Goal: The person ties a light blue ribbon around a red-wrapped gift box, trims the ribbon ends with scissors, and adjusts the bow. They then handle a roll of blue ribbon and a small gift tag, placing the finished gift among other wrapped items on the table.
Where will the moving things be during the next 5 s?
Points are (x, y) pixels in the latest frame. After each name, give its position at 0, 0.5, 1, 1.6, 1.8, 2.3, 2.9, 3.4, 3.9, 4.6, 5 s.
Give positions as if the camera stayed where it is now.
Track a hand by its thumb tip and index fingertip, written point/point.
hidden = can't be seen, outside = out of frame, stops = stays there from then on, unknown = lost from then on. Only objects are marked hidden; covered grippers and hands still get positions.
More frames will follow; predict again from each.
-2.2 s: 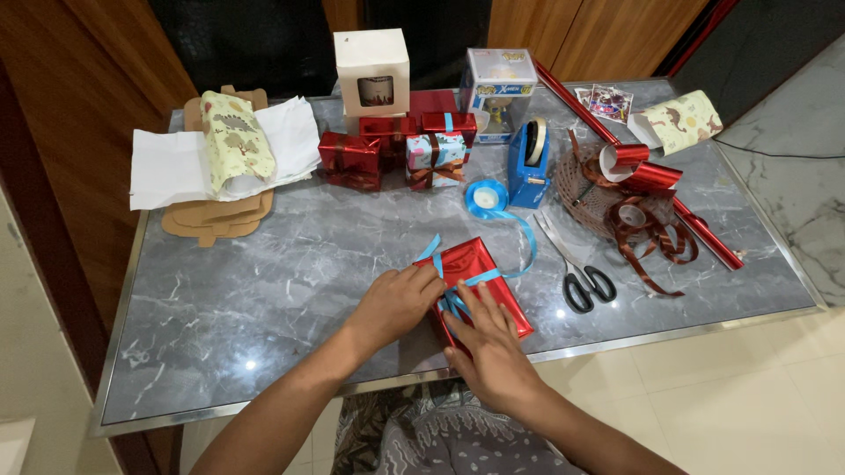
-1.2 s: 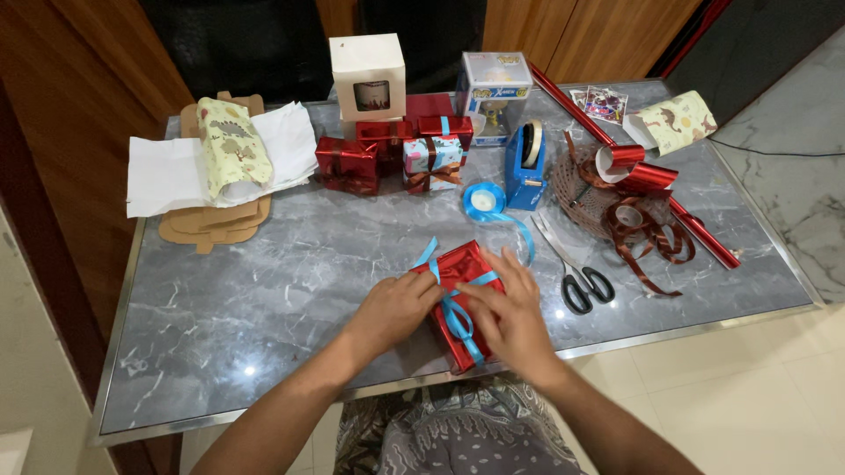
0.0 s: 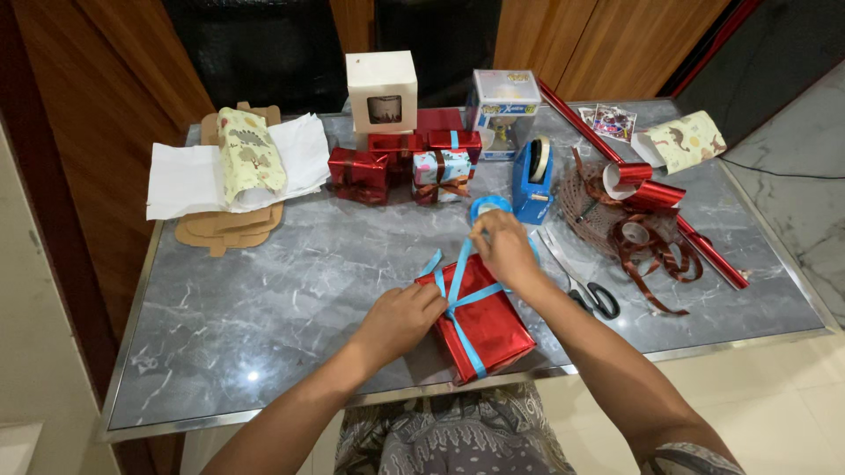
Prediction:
left hand: (433, 316)/(437, 309) (435, 316)/(440, 311) (434, 317)/(441, 309) (446, 305)/(444, 284) (440, 311)/(445, 296) (440, 311)/(446, 299) (444, 306)/(444, 297) (405, 296)/(409, 290) (409, 323)/(415, 329) (447, 289)/(451, 275) (448, 282)/(444, 262)
right hand: (472, 236)/(477, 233) (449, 214)/(455, 211) (452, 258)/(468, 260) (463, 260)/(466, 258) (467, 263)/(473, 260) (467, 269)/(469, 265) (472, 291)/(455, 288) (478, 290)/(456, 298) stops

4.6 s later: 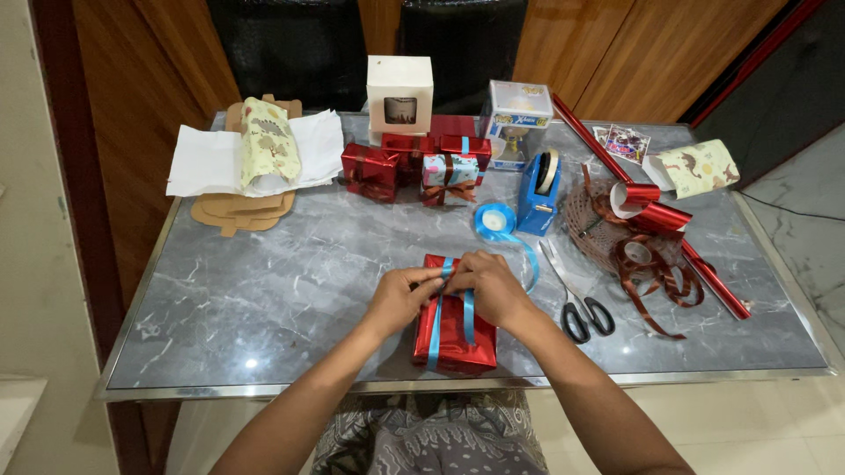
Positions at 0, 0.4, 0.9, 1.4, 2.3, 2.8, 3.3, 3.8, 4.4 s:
left hand: (440, 284)/(445, 272) (441, 277)/(439, 258) (439, 287)/(438, 251) (437, 287)/(435, 252) (442, 288)/(427, 279) (441, 286)/(429, 276) (439, 291)/(427, 271) (438, 290)/(429, 260) (438, 291)/(420, 223)
right hand: (468, 291)/(449, 293) (469, 292)/(448, 292) (463, 284)/(460, 270) (468, 284)/(455, 274) (457, 287)/(448, 255) (453, 290)/(442, 267) (456, 298)/(437, 278) stops

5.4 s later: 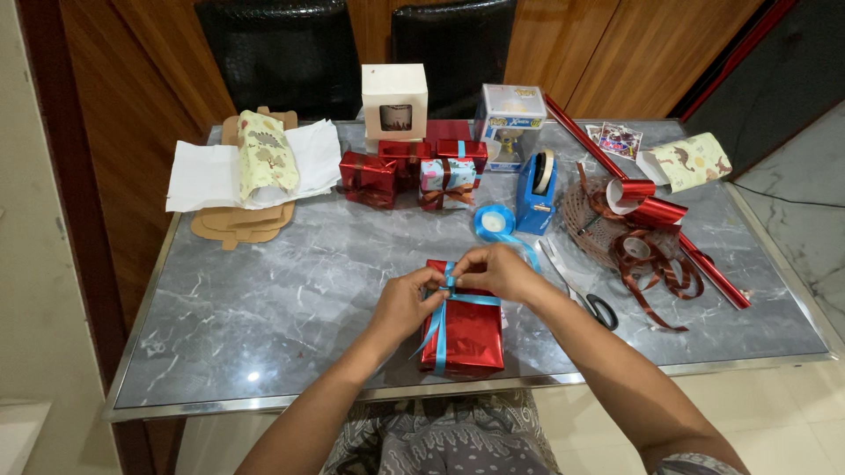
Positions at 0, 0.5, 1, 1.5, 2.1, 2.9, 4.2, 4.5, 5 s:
left hand: (447, 294)/(442, 283) (447, 296)/(443, 285) (447, 294)/(443, 284) (444, 295)/(430, 275) (447, 299)/(423, 233) (443, 293)/(445, 284) stops
right hand: (459, 285)/(456, 280) (465, 279)/(466, 279) (463, 290)/(454, 285) (449, 293)/(449, 272) (451, 297)/(449, 286) (451, 292)/(450, 285) (463, 288)/(454, 272) (455, 306)/(458, 295) (451, 297)/(453, 284)

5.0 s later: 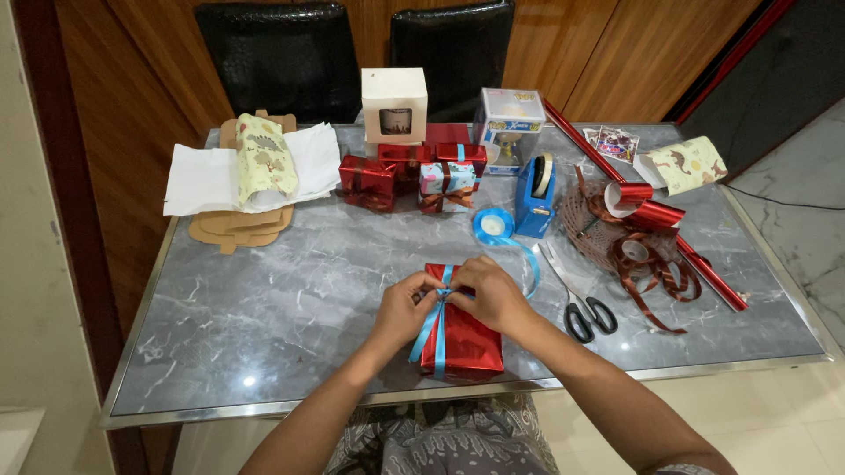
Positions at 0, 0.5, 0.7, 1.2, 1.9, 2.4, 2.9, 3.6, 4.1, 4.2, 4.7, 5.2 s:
left hand: (440, 293)/(443, 288) (440, 295)/(443, 289) (439, 294)/(442, 287) (440, 294)/(442, 287) (440, 295)/(444, 287) (432, 303)/(437, 294) (424, 307)/(427, 301) (451, 300)/(449, 292) (448, 300)/(446, 293) (448, 298)/(445, 293) (428, 307)/(432, 291) (434, 292)/(441, 285)
right hand: (451, 301)/(453, 287) (449, 298)/(455, 295) (451, 301)/(459, 296) (456, 299)/(457, 289) (462, 295)/(465, 289) (469, 296)/(472, 290) (479, 289)/(479, 282) (464, 287)/(462, 282) (473, 297)/(471, 293) (476, 304)/(475, 299) (479, 289)/(478, 282) (473, 290)/(467, 287)

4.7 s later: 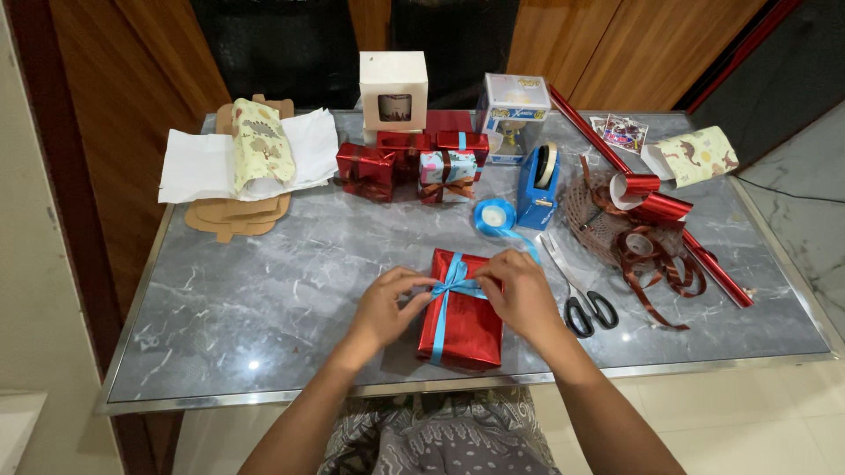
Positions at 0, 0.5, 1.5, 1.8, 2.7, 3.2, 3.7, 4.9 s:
left hand: (429, 298)/(433, 282) (434, 283)/(442, 276) (432, 283)/(448, 269) (457, 302)/(452, 285) (441, 268)/(473, 267) (445, 271)/(452, 267) (448, 273)/(450, 272) (443, 273)/(445, 267)
right hand: (481, 281)/(480, 273) (475, 282)/(468, 279) (475, 289)/(472, 275) (470, 293)/(472, 284) (463, 302)/(465, 293) (442, 303)/(435, 289) (461, 309)/(459, 301) (461, 295)/(464, 288)

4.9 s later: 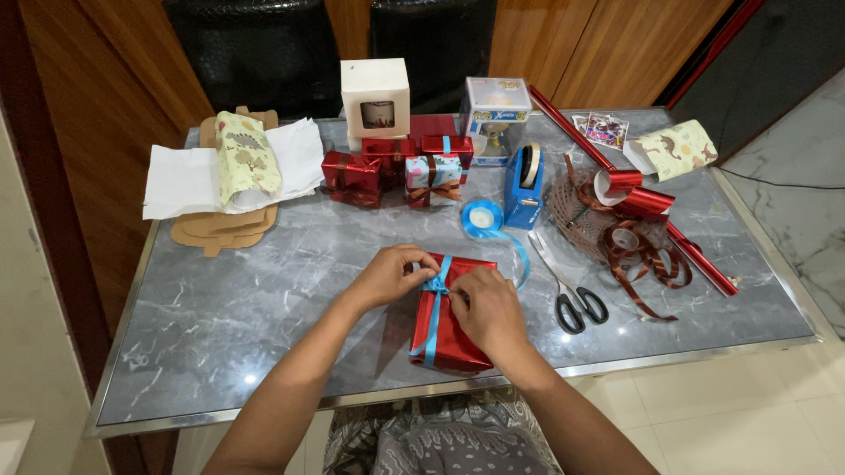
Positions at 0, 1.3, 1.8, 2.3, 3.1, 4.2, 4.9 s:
red foil-wrapped gift box: (454, 313) (456, 314) (454, 313) (452, 313) (454, 314) (447, 261) (427, 249)
light blue ribbon piece: (437, 288) (437, 290) (437, 292) (438, 292) (438, 293) (429, 279) (420, 278)
left hand: (433, 276)/(435, 270) (434, 270)/(436, 267) (421, 266)/(422, 241) (433, 304)/(432, 291) (417, 305)/(418, 277) (416, 310)/(397, 245) (411, 303)/(365, 234)
right hand: (452, 297)/(454, 291) (444, 309)/(442, 307) (457, 305)/(453, 289) (447, 275)/(440, 268) (464, 290)/(452, 277) (463, 293)/(507, 251) (452, 284)/(484, 241)

